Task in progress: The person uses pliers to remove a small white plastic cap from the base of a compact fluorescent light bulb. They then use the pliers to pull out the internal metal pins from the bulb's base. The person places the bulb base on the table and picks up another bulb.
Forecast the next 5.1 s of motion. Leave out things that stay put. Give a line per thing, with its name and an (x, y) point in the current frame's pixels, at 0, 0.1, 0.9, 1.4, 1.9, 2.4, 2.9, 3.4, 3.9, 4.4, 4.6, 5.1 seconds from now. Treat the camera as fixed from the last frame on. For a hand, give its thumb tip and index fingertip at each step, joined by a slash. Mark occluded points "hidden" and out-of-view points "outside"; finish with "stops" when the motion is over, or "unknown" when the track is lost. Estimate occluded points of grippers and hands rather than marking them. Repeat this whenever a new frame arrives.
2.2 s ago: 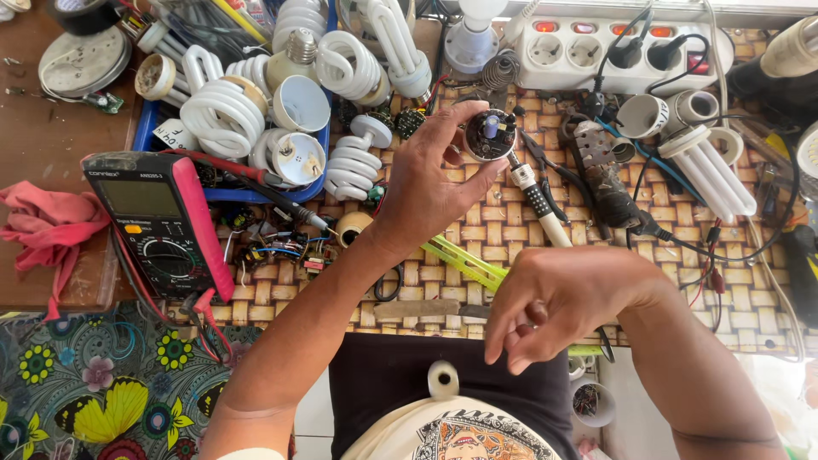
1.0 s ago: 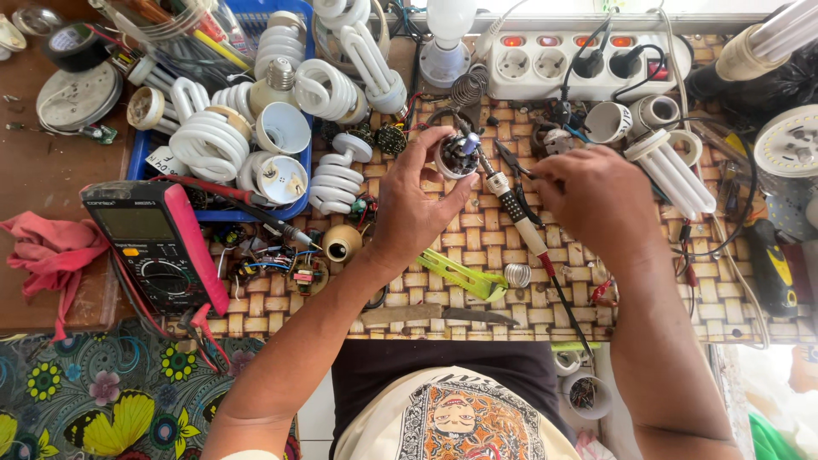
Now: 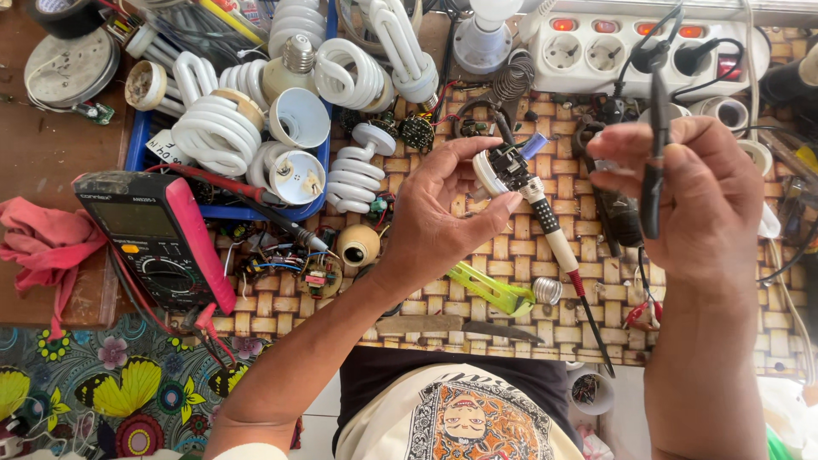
white bulb base with circuit board and blue capacitor: (504, 167) (503, 169) (488, 145) (489, 151) (491, 154) (492, 159) (492, 159) (493, 164) (497, 167) (488, 162) (486, 160) (492, 156)
black-handled needle-nose pliers: (656, 147) (653, 138) (575, 177) (558, 179) (559, 180) (556, 185) (557, 182) (557, 189) (556, 199) (552, 198) (552, 196) (547, 188)
left hand: (512, 200)/(498, 147) (513, 201)/(500, 145) (500, 176)/(487, 124) (495, 179)/(491, 124) (495, 181)/(494, 127) (495, 187)/(498, 134) (495, 189)/(497, 135) (497, 193)/(500, 137) (497, 189)/(505, 142) (499, 179)/(493, 141) (500, 177)/(484, 140) (509, 178)/(490, 141)
right hand: (664, 148)/(659, 146) (667, 153)/(658, 158) (560, 184)/(602, 192) (549, 181)/(577, 199) (550, 183)/(572, 196) (548, 188)/(576, 207) (549, 186)/(571, 197) (548, 194)/(584, 212) (550, 206)/(573, 222) (545, 203)/(555, 238) (544, 203)/(552, 211) (543, 195)/(579, 216)

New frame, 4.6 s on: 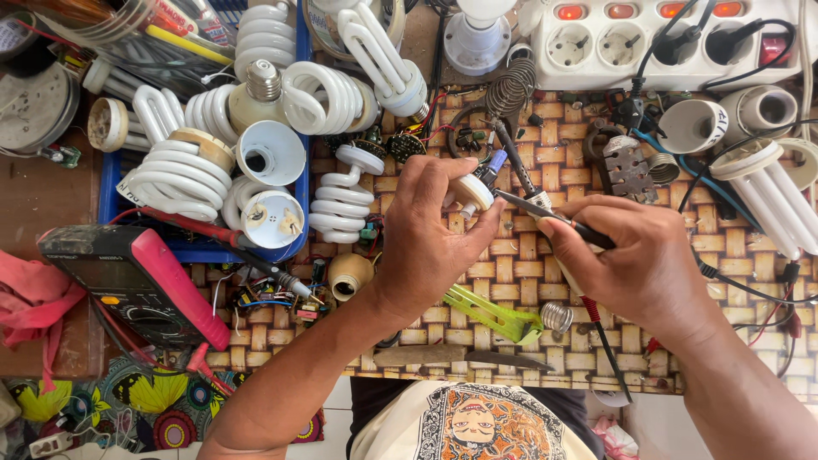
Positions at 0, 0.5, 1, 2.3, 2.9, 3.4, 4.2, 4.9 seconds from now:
white bulb base with circuit board and blue capacitor: (478, 187) (484, 183) (486, 186) (475, 179) (485, 185) (482, 180) (495, 190) (485, 185)
black-handled needle-nose pliers: (556, 220) (549, 214) (553, 217) (552, 220) (557, 212) (563, 219) (581, 209) (558, 218)
left hand: (496, 203)/(473, 166) (504, 207)/(481, 168) (504, 209)/(485, 169) (490, 198)/(466, 164) (496, 207)/(481, 167) (493, 200)/(479, 159) (511, 214)/(490, 168) (503, 207)/(482, 165)
right hand: (547, 228)/(557, 234) (545, 221)/(587, 245) (549, 221)/(583, 240) (547, 223)/(579, 242) (552, 219)/(588, 245) (556, 223)/(590, 253) (569, 210)/(608, 251) (554, 216)/(581, 247)

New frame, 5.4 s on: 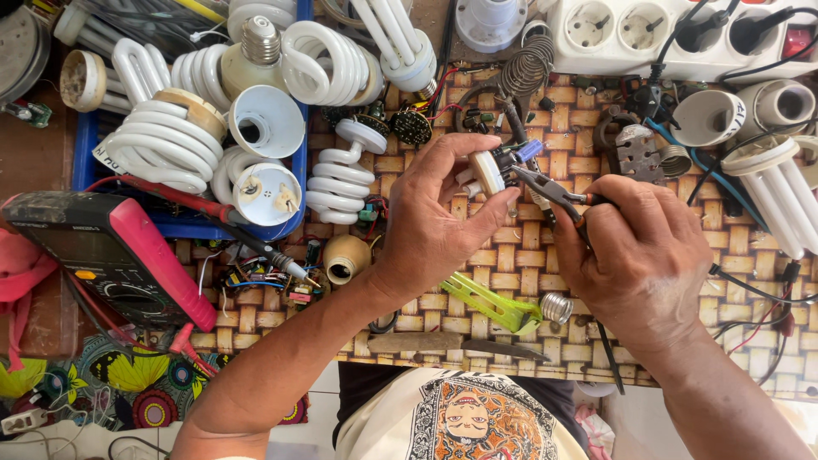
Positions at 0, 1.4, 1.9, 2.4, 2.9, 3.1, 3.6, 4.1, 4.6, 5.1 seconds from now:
white bulb base with circuit board and blue capacitor: (497, 166) (502, 173) (501, 177) (506, 181) (512, 180) (516, 184) (496, 168) (499, 172) (499, 185) (486, 157)
black-handled needle-nose pliers: (566, 201) (579, 193) (560, 204) (573, 204) (604, 188) (593, 191) (567, 197) (558, 204) (571, 198) (586, 192)
left hand: (513, 194)/(500, 147) (516, 199)/(505, 152) (519, 198)/(505, 154) (524, 202)/(512, 158) (530, 207)/(520, 156) (521, 206)/(513, 166) (516, 198)/(495, 150) (516, 199)/(497, 154) (517, 203)/(504, 162) (508, 192)/(478, 137)
right hand: (559, 202)/(599, 232) (576, 197)/(610, 231) (552, 207)/(575, 229) (564, 207)/(598, 238) (591, 193)/(628, 239) (803, 134)/(742, 168) (562, 202)/(577, 213) (551, 211)/(579, 229) (663, 168)/(659, 206) (581, 197)/(606, 223)

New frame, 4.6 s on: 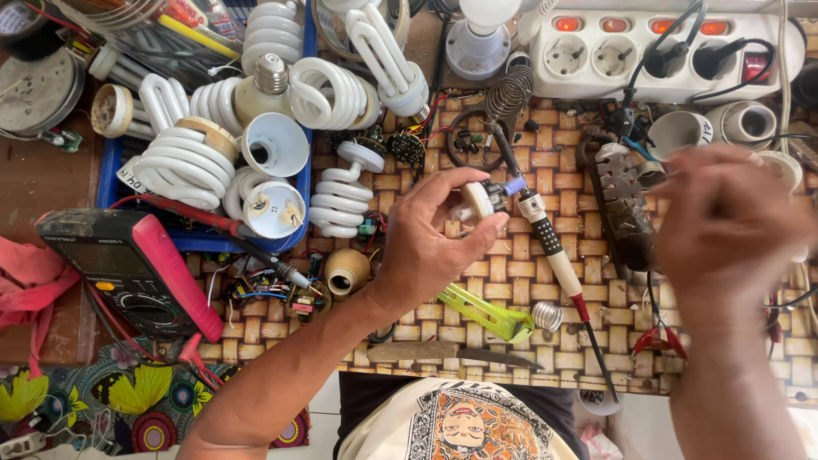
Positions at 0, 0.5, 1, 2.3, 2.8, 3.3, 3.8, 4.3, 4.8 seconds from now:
white bulb base with circuit board and blue capacitor: (486, 198) (472, 173) (474, 179) (483, 186) (478, 183) stops
black-handled needle-nose pliers: (553, 209) (565, 203) (540, 211) (542, 225) (536, 225) (537, 220) (540, 221) (543, 219) (547, 218)
left hand: (503, 214)/(489, 177) (493, 204)/(464, 155) (493, 201)/(470, 157) (494, 208)/(478, 172) (494, 206)/(471, 164) (494, 203)/(468, 161) (497, 204)/(474, 168) (498, 206)/(477, 165) (493, 201)/(472, 156)
right hand: (636, 180)/(635, 215) (560, 208)/(585, 231) (540, 215)/(561, 228) (547, 229)/(590, 269) (550, 228)/(591, 264) (560, 224)/(596, 259) (562, 223)/(597, 259) (568, 216)/(599, 253) (567, 215)/(601, 248)

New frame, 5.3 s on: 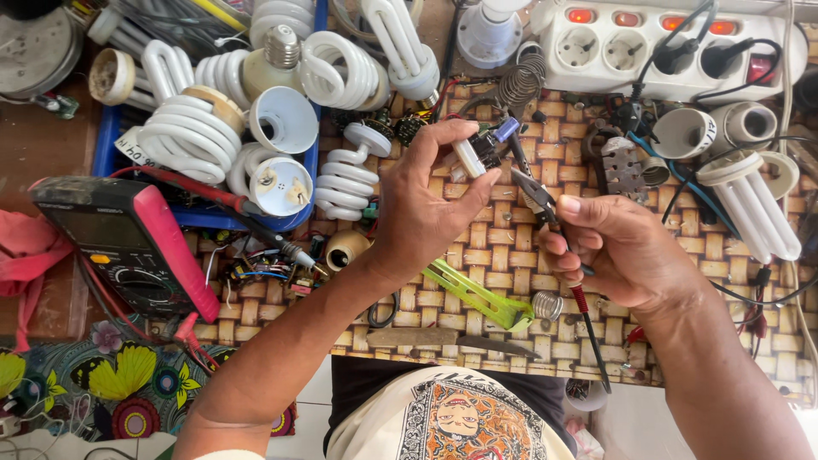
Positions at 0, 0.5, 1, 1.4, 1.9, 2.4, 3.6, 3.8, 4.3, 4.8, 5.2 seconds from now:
white bulb base with circuit board and blue capacitor: (478, 152) (479, 152) (486, 154) (480, 160) (479, 162) (481, 164) (481, 165) (483, 166) (478, 157) (488, 162) (497, 159)
black-handled needle-nose pliers: (547, 207) (548, 203) (551, 190) (570, 183) (549, 196) (544, 204) (553, 197) (552, 200) (548, 204) (558, 194) (572, 188)
left hand: (493, 172)/(472, 133) (493, 176)/(474, 136) (497, 180)/(480, 135) (501, 181)/(471, 145) (507, 185)/(471, 149) (504, 186)/(474, 152) (501, 180)/(474, 147) (503, 182)/(479, 149) (494, 178)/(468, 137) (501, 186)/(483, 143) (506, 187)/(488, 141)
right hand: (567, 203)/(599, 237) (568, 203)/(600, 239) (572, 198)/(601, 237) (558, 195)/(538, 210) (546, 202)/(558, 218) (540, 211)/(567, 237) (548, 204)/(556, 217) (549, 206)/(572, 229) (548, 209)/(579, 230) (553, 198)/(583, 224) (570, 192)/(584, 215)

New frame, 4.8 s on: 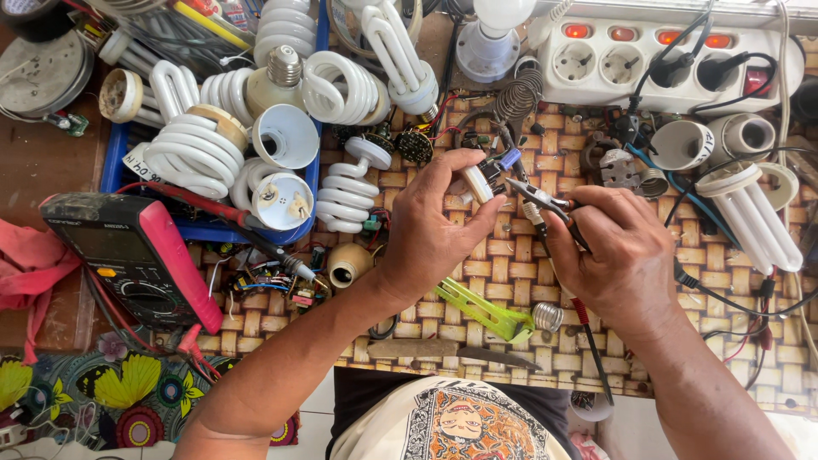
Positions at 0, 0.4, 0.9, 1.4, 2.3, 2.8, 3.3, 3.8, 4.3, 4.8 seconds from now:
white bulb base with circuit board and blue capacitor: (486, 176) (494, 174) (513, 196) (529, 207) (519, 207) (488, 181) (491, 188) (494, 191) stops
black-handled needle-nose pliers: (556, 207) (570, 202) (573, 200) (579, 195) (570, 224) (548, 214) (551, 212) (556, 216) stops
left hand: (499, 199)/(480, 158) (504, 201)/(486, 156) (523, 224)/(500, 166) (524, 244)/(529, 183) (527, 250)/(519, 181) (496, 200)/(486, 156) (486, 196)/(498, 159) (487, 198)/(501, 164) (503, 213)/(503, 168) (501, 210)/(501, 163)
right hand: (551, 212)/(581, 237) (568, 206)/(582, 228) (527, 241)/(543, 225) (530, 231)/(556, 229) (522, 246)/(550, 238) (544, 221)/(558, 228) (542, 217)/(558, 232) (547, 220)/(560, 234) (547, 225)/(580, 251) (546, 221)/(565, 238)

